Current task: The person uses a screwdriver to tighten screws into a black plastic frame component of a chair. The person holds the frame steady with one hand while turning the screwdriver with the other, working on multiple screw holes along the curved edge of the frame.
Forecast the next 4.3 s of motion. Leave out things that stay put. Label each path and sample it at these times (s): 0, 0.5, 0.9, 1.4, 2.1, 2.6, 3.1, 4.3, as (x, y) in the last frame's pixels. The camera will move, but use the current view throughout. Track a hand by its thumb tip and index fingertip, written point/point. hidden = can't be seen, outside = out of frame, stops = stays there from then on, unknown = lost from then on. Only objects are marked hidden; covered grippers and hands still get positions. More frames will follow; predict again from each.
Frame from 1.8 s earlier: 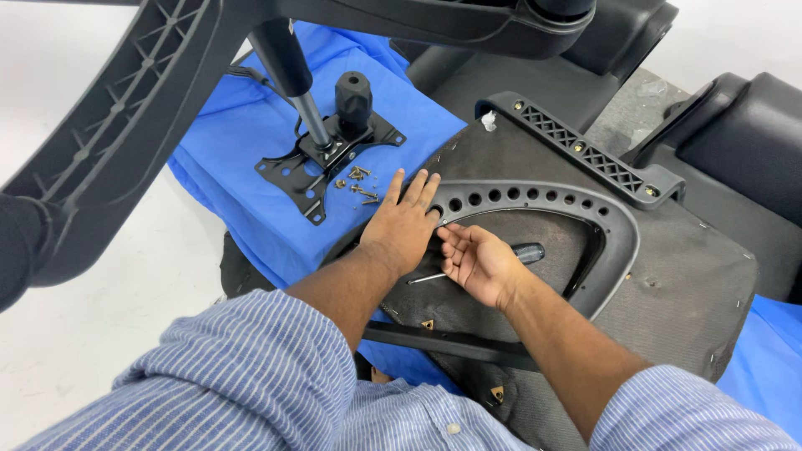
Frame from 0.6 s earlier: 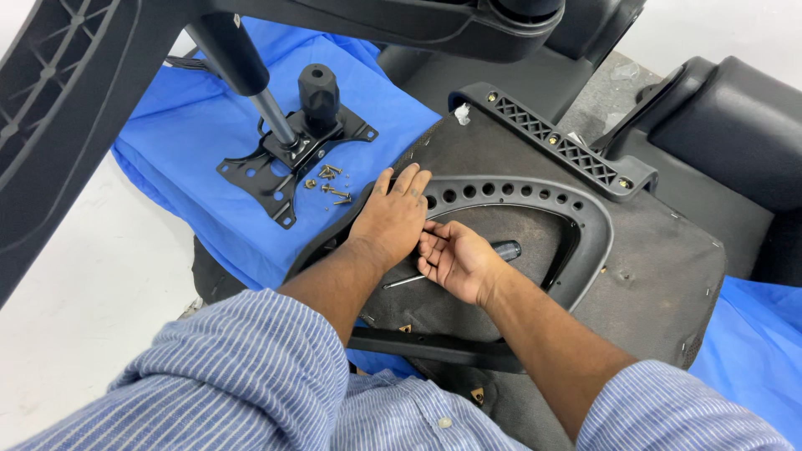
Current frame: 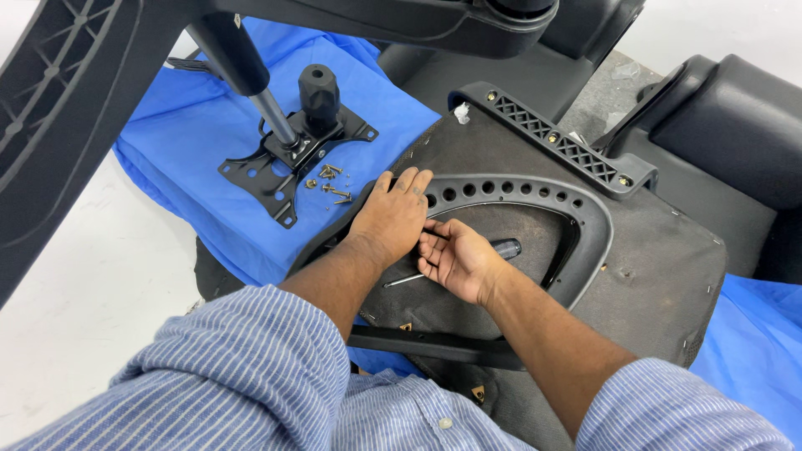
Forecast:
black-handled screwdriver: (499, 251) (499, 251) (499, 251) (499, 251) (499, 251) (465, 262) (467, 251) (505, 216)
left hand: (417, 217)/(413, 200) (419, 220)/(417, 198) (418, 219)/(414, 201) (418, 217)/(411, 205) (418, 217)/(411, 200) (414, 230)/(411, 208) (412, 268)/(411, 256) (399, 262)/(411, 226)
right hand: (439, 229)/(423, 225) (439, 228)/(421, 225) (439, 227)/(423, 225) (437, 227)/(421, 224) (441, 227)/(418, 227) (482, 270)/(483, 242) (494, 264)/(493, 240) (538, 204)/(541, 208)

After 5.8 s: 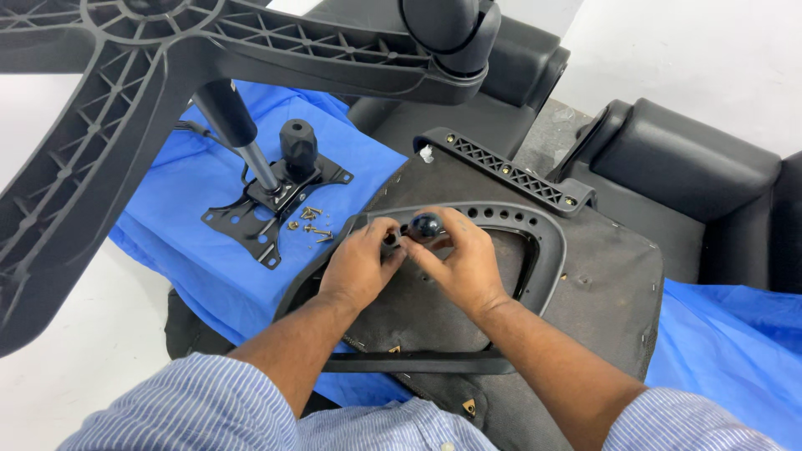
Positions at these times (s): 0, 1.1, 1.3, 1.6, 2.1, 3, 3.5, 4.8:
black-handled screwdriver: (424, 227) (428, 212) (427, 210) (427, 209) (430, 211) (424, 217) (428, 220) (424, 214)
left hand: (401, 250)/(394, 229) (374, 290)/(383, 246) (377, 292)/(386, 244) (382, 303)/(388, 244) (382, 314)/(387, 242) (379, 313)/(385, 240) (382, 314)/(388, 241) (364, 327)/(380, 240)
right hand: (405, 245)/(416, 217) (411, 225)/(435, 181) (413, 223)/(433, 183) (414, 220)/(427, 185) (425, 202)/(430, 193) (429, 201)/(434, 189) (449, 195)/(431, 196) (418, 197)/(427, 194)

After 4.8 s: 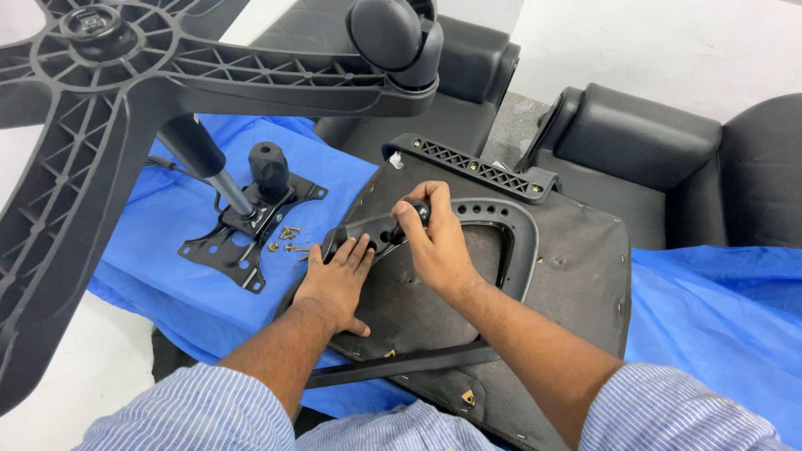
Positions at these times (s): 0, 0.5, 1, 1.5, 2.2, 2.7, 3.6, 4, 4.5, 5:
black-handled screwdriver: (410, 219) (404, 215) (396, 210) (398, 214) (398, 214) stops
right hand: (403, 204)/(411, 200) (398, 208)/(397, 197) (387, 217)/(391, 186) (384, 220)/(391, 186) (390, 227)/(393, 191) (394, 224)/(398, 189) (390, 220)/(393, 191) (396, 219)/(396, 184) (391, 221)/(393, 181) (391, 223)/(392, 189)

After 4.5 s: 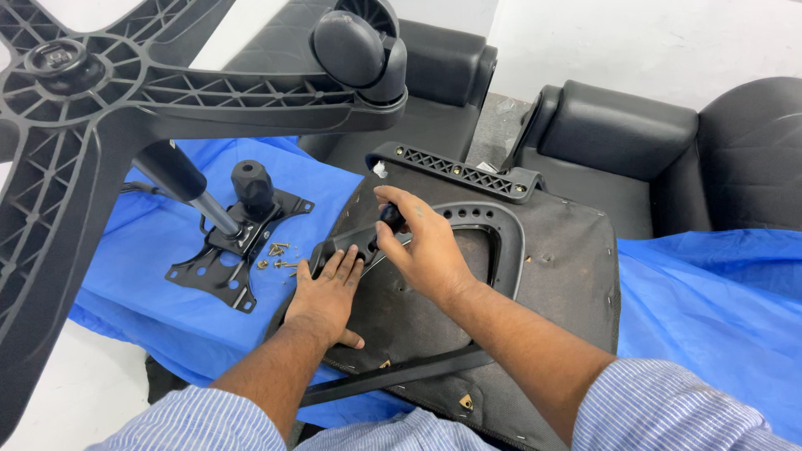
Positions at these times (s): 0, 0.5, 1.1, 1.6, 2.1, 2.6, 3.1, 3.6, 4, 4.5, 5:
right hand: (377, 228)/(377, 188) (377, 229)/(377, 196) (380, 220)/(387, 210) (384, 210)/(386, 188) (387, 208)/(383, 195) (394, 201)/(380, 190) (386, 202)/(385, 195) (395, 205)/(384, 191) (385, 204)/(383, 192) (388, 206)/(379, 190) (386, 209)/(373, 191)

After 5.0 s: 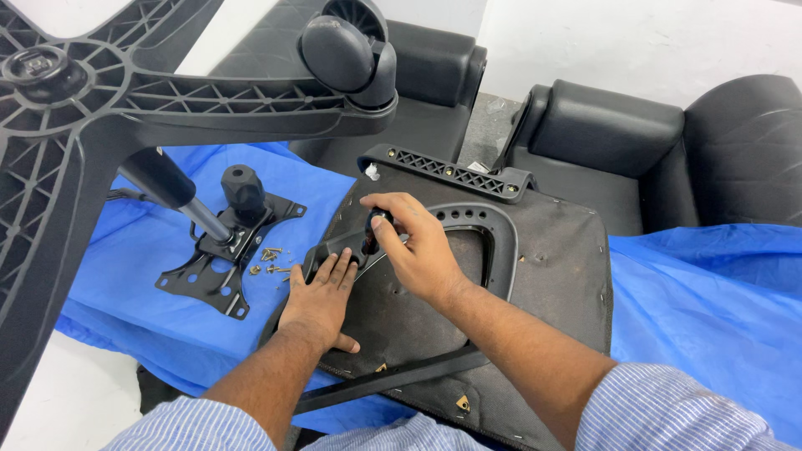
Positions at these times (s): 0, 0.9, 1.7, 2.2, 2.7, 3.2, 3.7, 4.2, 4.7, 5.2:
black-handled screwdriver: (373, 231) (380, 227) (378, 225) (375, 226) (381, 222) (378, 225) (385, 223) stops
right hand: (378, 219)/(365, 201) (387, 213)/(377, 195) (384, 213)/(376, 199) (380, 211)/(368, 196) (392, 207)/(376, 192) (383, 207)/(371, 194) (395, 206)/(371, 203) (391, 201)/(382, 207) (402, 195)/(379, 203) (398, 193)/(384, 200)

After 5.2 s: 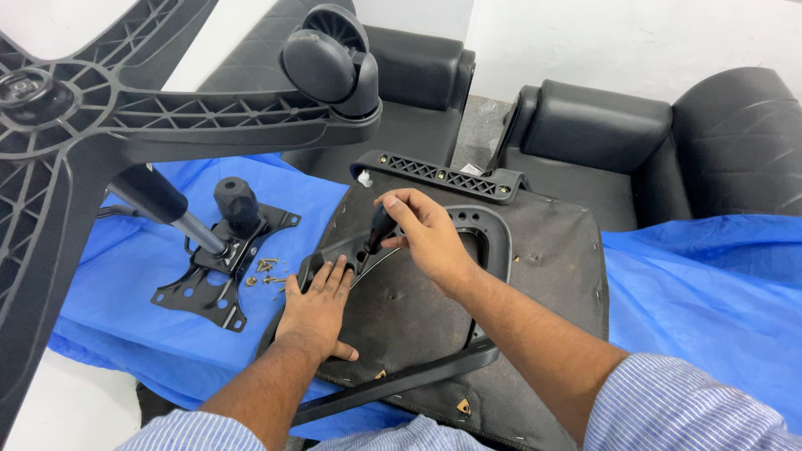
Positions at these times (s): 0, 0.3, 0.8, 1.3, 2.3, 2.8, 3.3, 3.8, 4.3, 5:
black plastic armrest frame with round holes: (458, 215) (459, 215) (458, 215) (475, 231) (483, 235) stops
right hand: (391, 198)/(377, 205) (401, 195)/(381, 201) (400, 196)/(382, 202) (403, 198)/(385, 206) (403, 200)/(384, 199) (387, 213)/(384, 192) (377, 222)/(374, 194) (374, 229)/(376, 201) (389, 226)/(389, 189) (389, 229)/(389, 194)

